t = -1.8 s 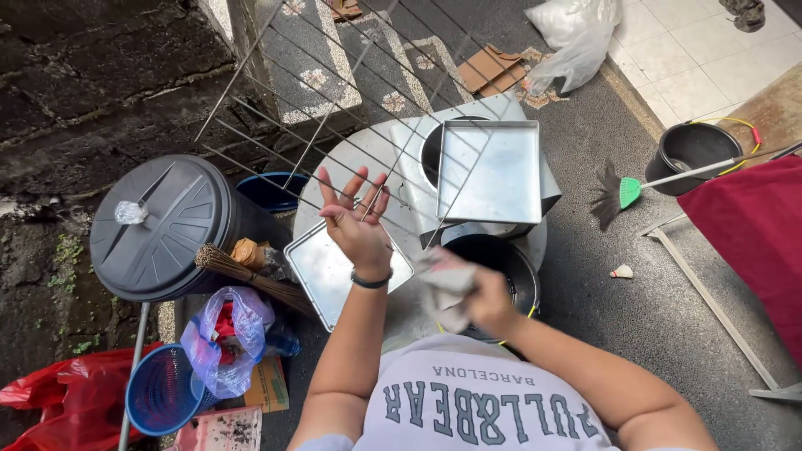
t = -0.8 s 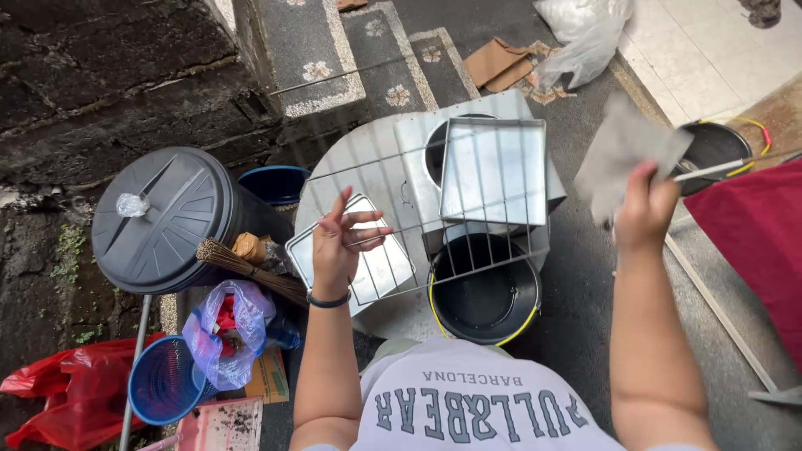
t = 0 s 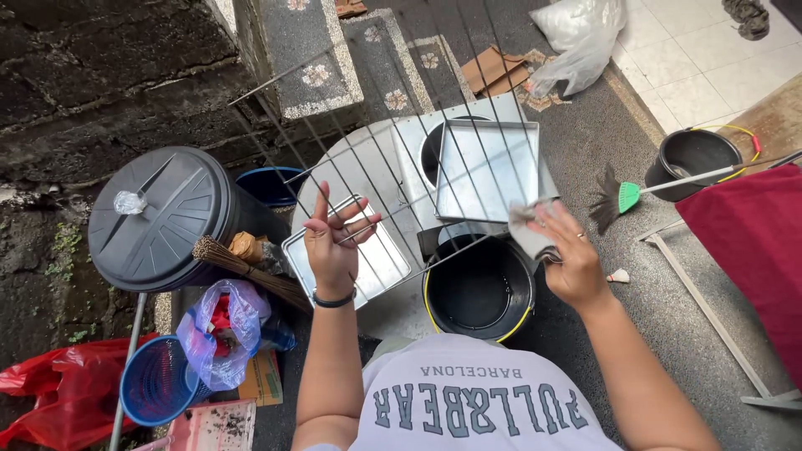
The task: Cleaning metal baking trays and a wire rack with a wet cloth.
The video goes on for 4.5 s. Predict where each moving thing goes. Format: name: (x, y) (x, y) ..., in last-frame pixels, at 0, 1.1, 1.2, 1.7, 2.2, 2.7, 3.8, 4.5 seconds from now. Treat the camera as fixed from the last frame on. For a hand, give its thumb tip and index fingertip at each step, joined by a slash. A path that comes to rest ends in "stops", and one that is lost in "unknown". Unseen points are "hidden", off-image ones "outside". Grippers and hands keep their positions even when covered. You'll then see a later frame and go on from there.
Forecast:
metal wire rack: (395, 132) (445, 186) (474, 193) (426, 168) (480, 182) (429, 162) (423, 146) (482, 188)
grey cloth: (533, 232) (553, 145) (544, 119) (492, 260) (533, 163) (508, 223) (478, 256) (499, 193)
left hand: (304, 219)/(323, 183) (356, 234)/(381, 205) (379, 238)/(405, 209) (355, 220)/(375, 192) (385, 236)/(412, 205) (349, 229)/(375, 198) (346, 220)/(366, 186) (401, 237)/(422, 211)
right hand: (558, 249)/(536, 219) (550, 171)/(551, 139) (519, 146)/(529, 104) (505, 276)/(494, 249) (503, 197)/(511, 157) (538, 203)/(513, 200) (493, 287)/(460, 260) (484, 222)/(476, 186)

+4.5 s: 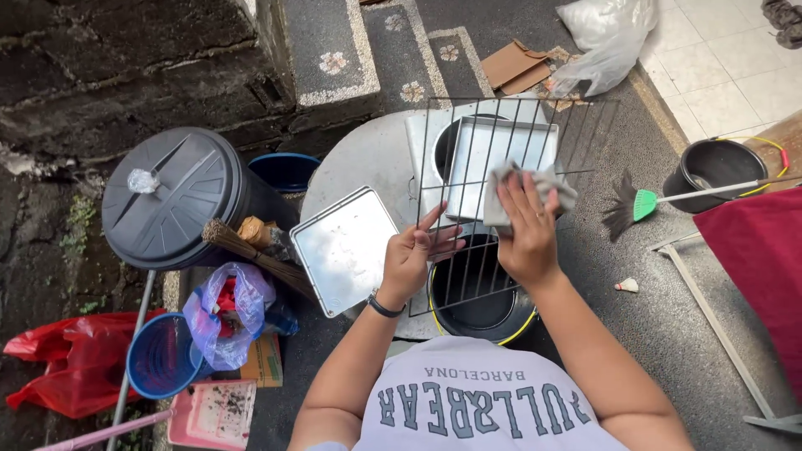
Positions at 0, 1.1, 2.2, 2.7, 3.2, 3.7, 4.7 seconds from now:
metal wire rack: (508, 188) (493, 179) (516, 188) (490, 160) (486, 156) (489, 156) (471, 172)
grey cloth: (524, 194) (488, 201) (489, 135) (473, 222) (498, 230) (440, 154) (512, 127)
left hand: (421, 231)/(443, 206) (415, 229)/(433, 199) (427, 235)/(445, 208) (416, 218)/(429, 188) (405, 214)/(417, 185) (414, 222)/(433, 206) (400, 219)/(413, 193)
right hand: (505, 222)/(501, 185) (473, 230)/(465, 195) (468, 171)/(466, 129) (470, 255)/(451, 218) (525, 197)/(504, 198) (429, 207)/(425, 162) (519, 162)/(507, 138)

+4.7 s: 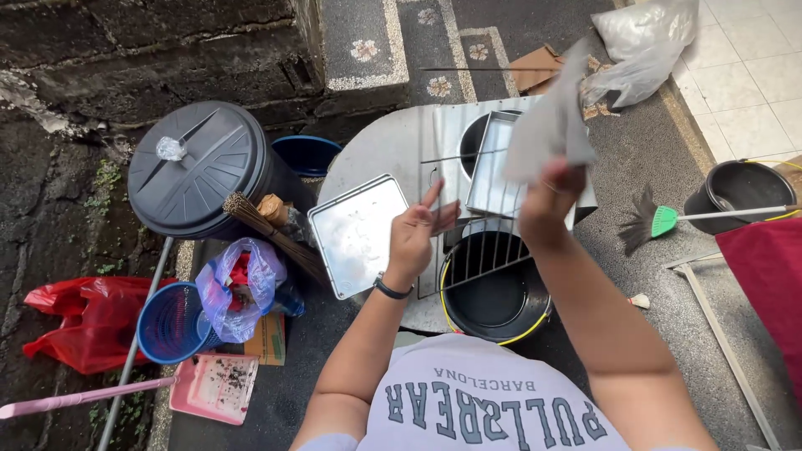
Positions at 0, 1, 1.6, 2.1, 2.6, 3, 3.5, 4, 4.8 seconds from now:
metal wire rack: (501, 169) (491, 161) (507, 177) (504, 143) (503, 181) (510, 198) (512, 199) (506, 184) (502, 186)
grey cloth: (551, 125) (458, 276) (566, 233) (499, 229) (526, 226) (431, 149) (465, 138) (442, 212) (435, 153)
left hand: (425, 207)/(440, 184) (392, 185)/(420, 177) (400, 184)/(404, 175) (460, 191)/(457, 149) (399, 185)/(464, 168) (414, 197)/(462, 185) (409, 192)/(466, 185) (395, 172)/(455, 155) (414, 184)/(455, 168)
right hand: (554, 161)/(545, 136) (477, 304)/(443, 292) (593, 225)/(575, 220) (483, 254)/(500, 208) (534, 218)/(528, 213) (424, 191)/(427, 138) (477, 166)/(470, 121) (476, 238)/(450, 194) (459, 189)/(441, 144)

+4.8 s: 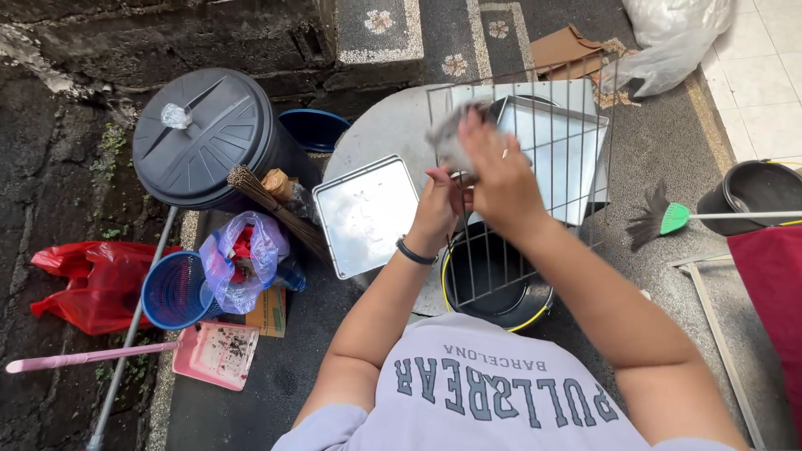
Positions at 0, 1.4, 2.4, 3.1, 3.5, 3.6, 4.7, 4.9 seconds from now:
metal wire rack: (524, 175) (476, 160) (464, 132) (486, 168) (456, 170) (461, 170) (457, 180) (458, 165)
grey cloth: (459, 135) (493, 271) (501, 260) (501, 192) (541, 250) (563, 223) (564, 93) (516, 133)
left hand: (433, 166)/(476, 152) (377, 160)/(423, 135) (352, 172)/(396, 141) (381, 178)/(424, 157) (352, 180)/(394, 154) (358, 184)/(401, 158) (344, 202)/(391, 175) (341, 201)/(389, 170)
right hand: (479, 175)/(466, 126) (524, 296)/(488, 273) (522, 287)/(500, 256) (515, 229)/(496, 190) (560, 242)/(543, 230) (588, 204)/(567, 202) (565, 129)/(574, 80) (502, 176)/(505, 135)

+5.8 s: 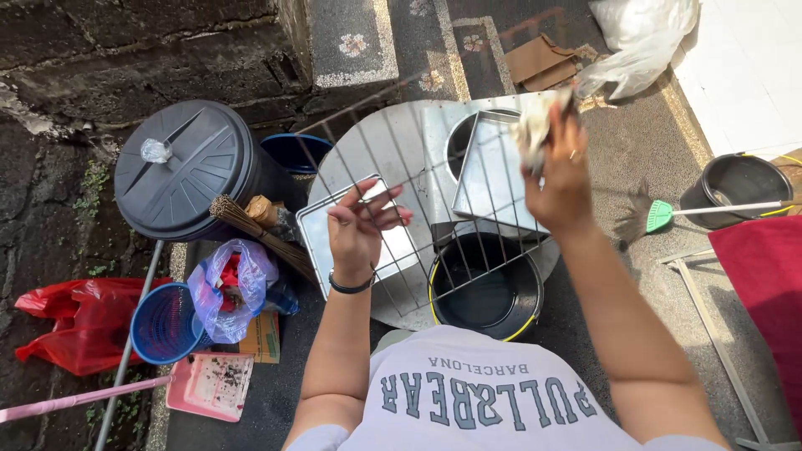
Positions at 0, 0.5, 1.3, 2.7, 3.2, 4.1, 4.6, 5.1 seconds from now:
metal wire rack: (432, 182) (457, 166) (499, 219) (500, 186) (514, 171) (514, 179) (551, 170) (551, 170)
grey cloth: (541, 125) (606, 209) (639, 179) (513, 295) (530, 274) (543, 278) (572, 256) (548, 239)
left hand: (330, 210)/(376, 182) (331, 205)/(376, 189) (373, 216)/(418, 203) (411, 196)/(430, 185) (448, 193)/(463, 212) (454, 197)/(454, 227) (536, 242)/(541, 244) (529, 212)/(531, 200)
right hand: (523, 164)/(539, 137) (638, 201)/(622, 196) (671, 191)/(655, 167) (519, 266)/(512, 269) (533, 249)/(531, 249) (545, 254)/(546, 257) (616, 239)/(593, 227) (575, 246)/(568, 225)

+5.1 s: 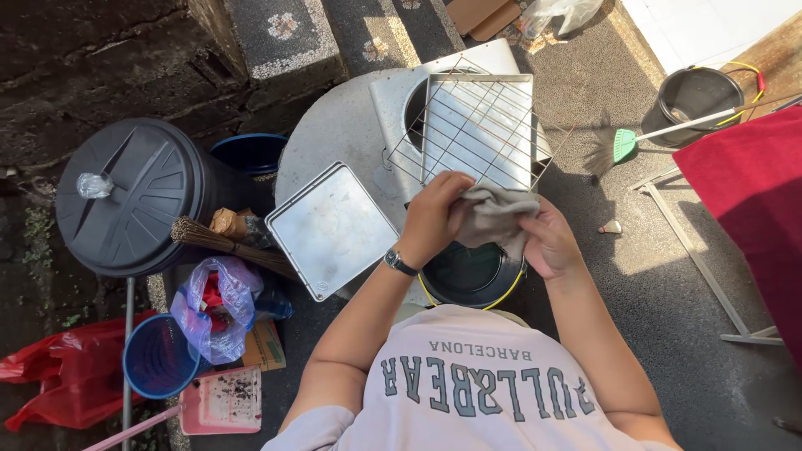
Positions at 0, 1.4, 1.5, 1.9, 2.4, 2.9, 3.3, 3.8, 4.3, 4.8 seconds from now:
grey cloth: (494, 218) (508, 251) (503, 267) (491, 255) (512, 242) (502, 234) (495, 238) (495, 229) (477, 239) (513, 247)
left hand: (468, 197)/(467, 184) (481, 294)/(517, 255) (468, 283)/(512, 246) (450, 258)/(494, 240) (463, 252)/(462, 231) (435, 228)/(432, 211) (435, 228)/(426, 224) (472, 206)/(490, 198) (490, 233)/(487, 219) (417, 160)/(406, 149)
right hand: (522, 218)/(512, 197) (559, 168)/(536, 173) (572, 176)/(550, 186) (527, 231)/(512, 231) (556, 244)/(552, 241) (559, 244)/(564, 219) (581, 217)/(558, 218) (501, 220)/(518, 195) (501, 231)/(502, 209) (523, 210)/(514, 215)

